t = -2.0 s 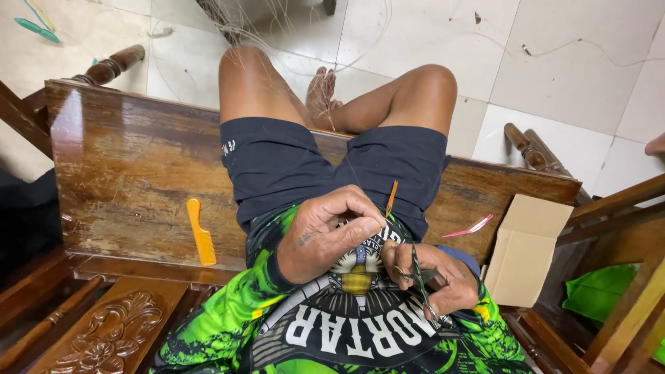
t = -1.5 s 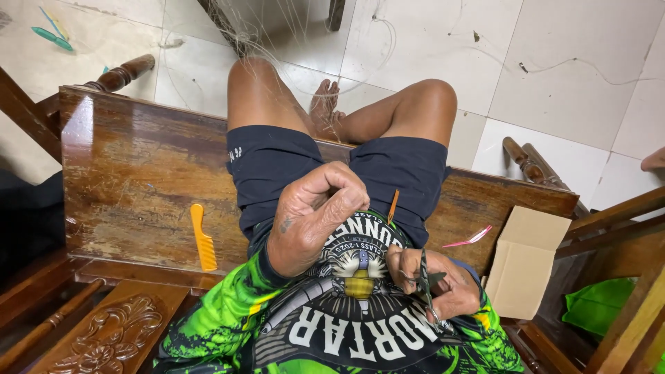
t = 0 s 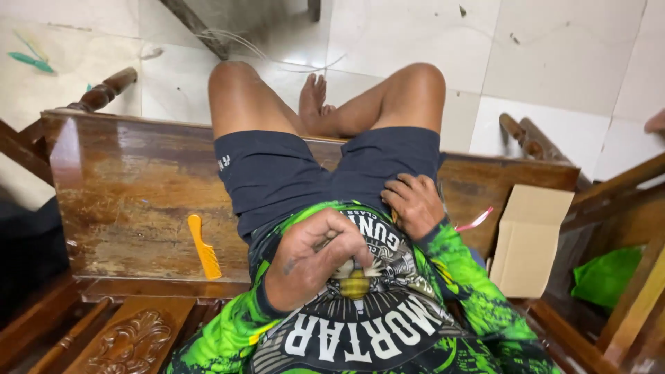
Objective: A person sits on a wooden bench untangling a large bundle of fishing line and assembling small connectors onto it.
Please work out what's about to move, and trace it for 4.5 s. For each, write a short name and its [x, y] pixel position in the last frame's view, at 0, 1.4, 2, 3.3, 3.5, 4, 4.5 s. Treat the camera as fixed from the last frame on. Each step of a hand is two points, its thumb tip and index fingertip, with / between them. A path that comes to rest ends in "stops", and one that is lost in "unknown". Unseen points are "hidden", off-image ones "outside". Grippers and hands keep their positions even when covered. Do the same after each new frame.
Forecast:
orange netting needle: hidden [492, 214] [504, 202] [431, 170] [437, 169] [443, 175] [449, 175]
clear fishing line net: [265, 52] [231, 34] [263, 157] [246, 200] stops
left hand: [357, 236]/[359, 253] [217, 63]/[241, 56] [253, 134]/[262, 123] [224, 211]/[211, 202] [232, 205]/[216, 196] [248, 184]/[259, 172] [249, 180]/[271, 156]
right hand: [390, 201]/[381, 192] [472, 219]/[454, 221] [485, 204]/[462, 201] [420, 179]/[411, 206] [425, 178]/[415, 202] [431, 183]/[418, 207] [434, 182]/[420, 203]

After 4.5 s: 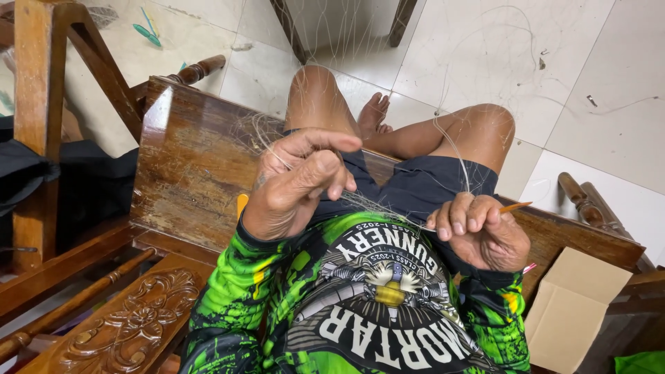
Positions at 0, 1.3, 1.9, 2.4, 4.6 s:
orange netting needle: [511, 209] [584, 223] [636, 211] [662, 196] hidden
clear fishing line net: [322, 177] [318, 153] [312, 149] [307, 147] [255, 140]
left hand: [334, 159]/[355, 144] [300, 176]/[308, 171] [309, 162]/[311, 165] [329, 167]/[335, 165] [163, 121]/[161, 131]
right hand: [492, 213]/[473, 230] [581, 214]/[562, 212] [623, 204]/[626, 203] [631, 203]/[621, 181] [550, 219]/[548, 206]

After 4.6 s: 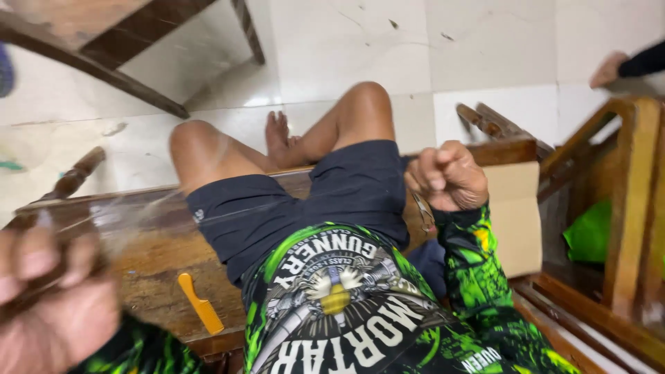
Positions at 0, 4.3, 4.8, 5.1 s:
right hand: [439, 168]/[431, 159] [377, 198]/[363, 194] [360, 215]/[347, 213] [373, 204]/[369, 226]

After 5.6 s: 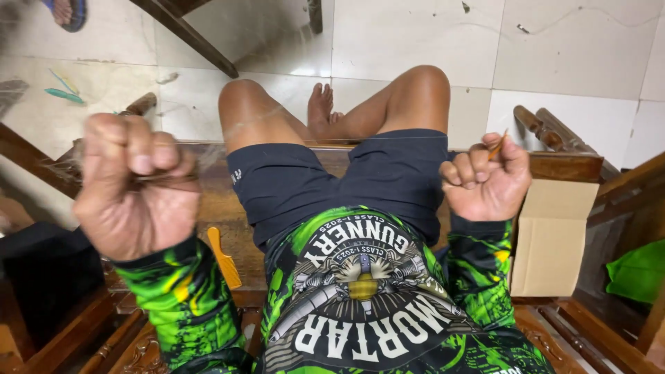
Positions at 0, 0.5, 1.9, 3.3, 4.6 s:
orange netting needle: [497, 148] hidden [499, 164] [486, 170] hidden
clear fishing line net: [177, 161] [205, 152] [221, 154] [200, 154] [167, 146]
left hand: [112, 145]/[113, 140] [167, 143]/[172, 143] [214, 159]/[227, 155] [195, 171]/[215, 164] [163, 163]/[190, 150]
right hand: [507, 140]/[490, 140] [518, 125]/[494, 145] [497, 168]/[491, 166] [487, 170]/[494, 151] [470, 166]/[469, 167]

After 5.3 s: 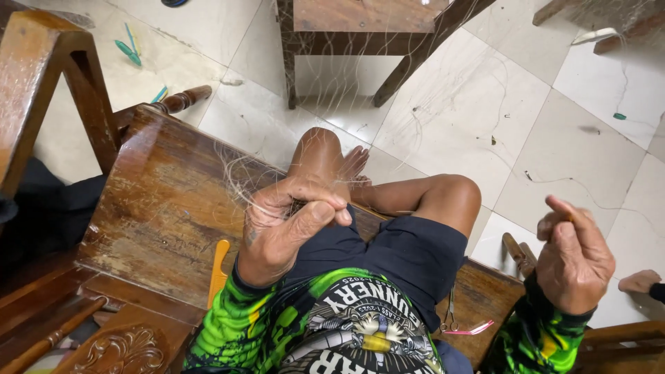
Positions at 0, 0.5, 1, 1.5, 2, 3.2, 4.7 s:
orange netting needle: [561, 215] [383, 203] [514, 200] hidden hidden [360, 234] hidden
clear fishing line net: [296, 179] [305, 180] [296, 171] [296, 164] [294, 164] [319, 186] [334, 189]
left hand: [328, 205]/[342, 205] [338, 215]/[351, 218] [314, 200]/[327, 202] [305, 184]/[317, 184] [313, 185]/[324, 184] [347, 211]/[357, 213] [317, 216]/[320, 216]
right hand: [555, 223]/[555, 203] [437, 192]/[418, 182] [522, 205]/[520, 197] [664, 304]/outside [481, 224]/[446, 218] [354, 227]/[333, 235] [382, 312]/[370, 315]

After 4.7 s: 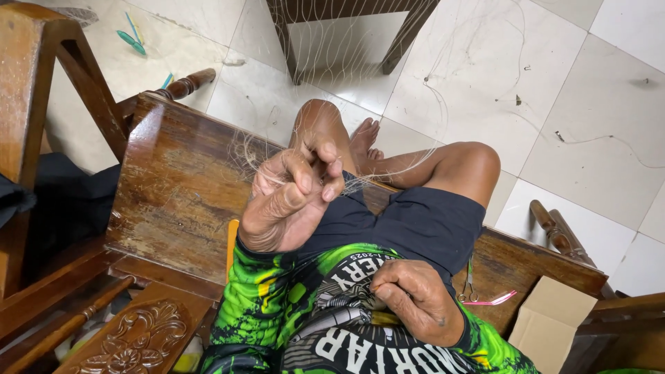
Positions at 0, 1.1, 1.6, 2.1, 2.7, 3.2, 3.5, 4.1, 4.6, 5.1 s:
orange netting needle: hidden hidden hidden hidden hidden hidden hidden [451, 167] [413, 214] hidden
clear fishing line net: [317, 161] [314, 159] [324, 158] [315, 161] [309, 168] [306, 170] [310, 166] [316, 183] [325, 189] [324, 190]
left hand: [300, 190]/[305, 190] [335, 187]/[327, 179] [346, 201]/[336, 196] [371, 207]/[331, 199] [348, 217]/[315, 226] [343, 198]/[315, 218] [346, 185]/[316, 206] [372, 222]/[341, 230] [384, 229]/[354, 234] [399, 239]/[375, 232]
right hand: [382, 287]/[372, 290] [367, 320]/[354, 321] [367, 331]/[354, 337] [366, 347]/[349, 350] [372, 351]/[356, 352] [387, 346]/[368, 347] [435, 309]/[411, 295] [443, 157]/[578, 81] [412, 208]/[503, 121] [390, 243]/[411, 227]

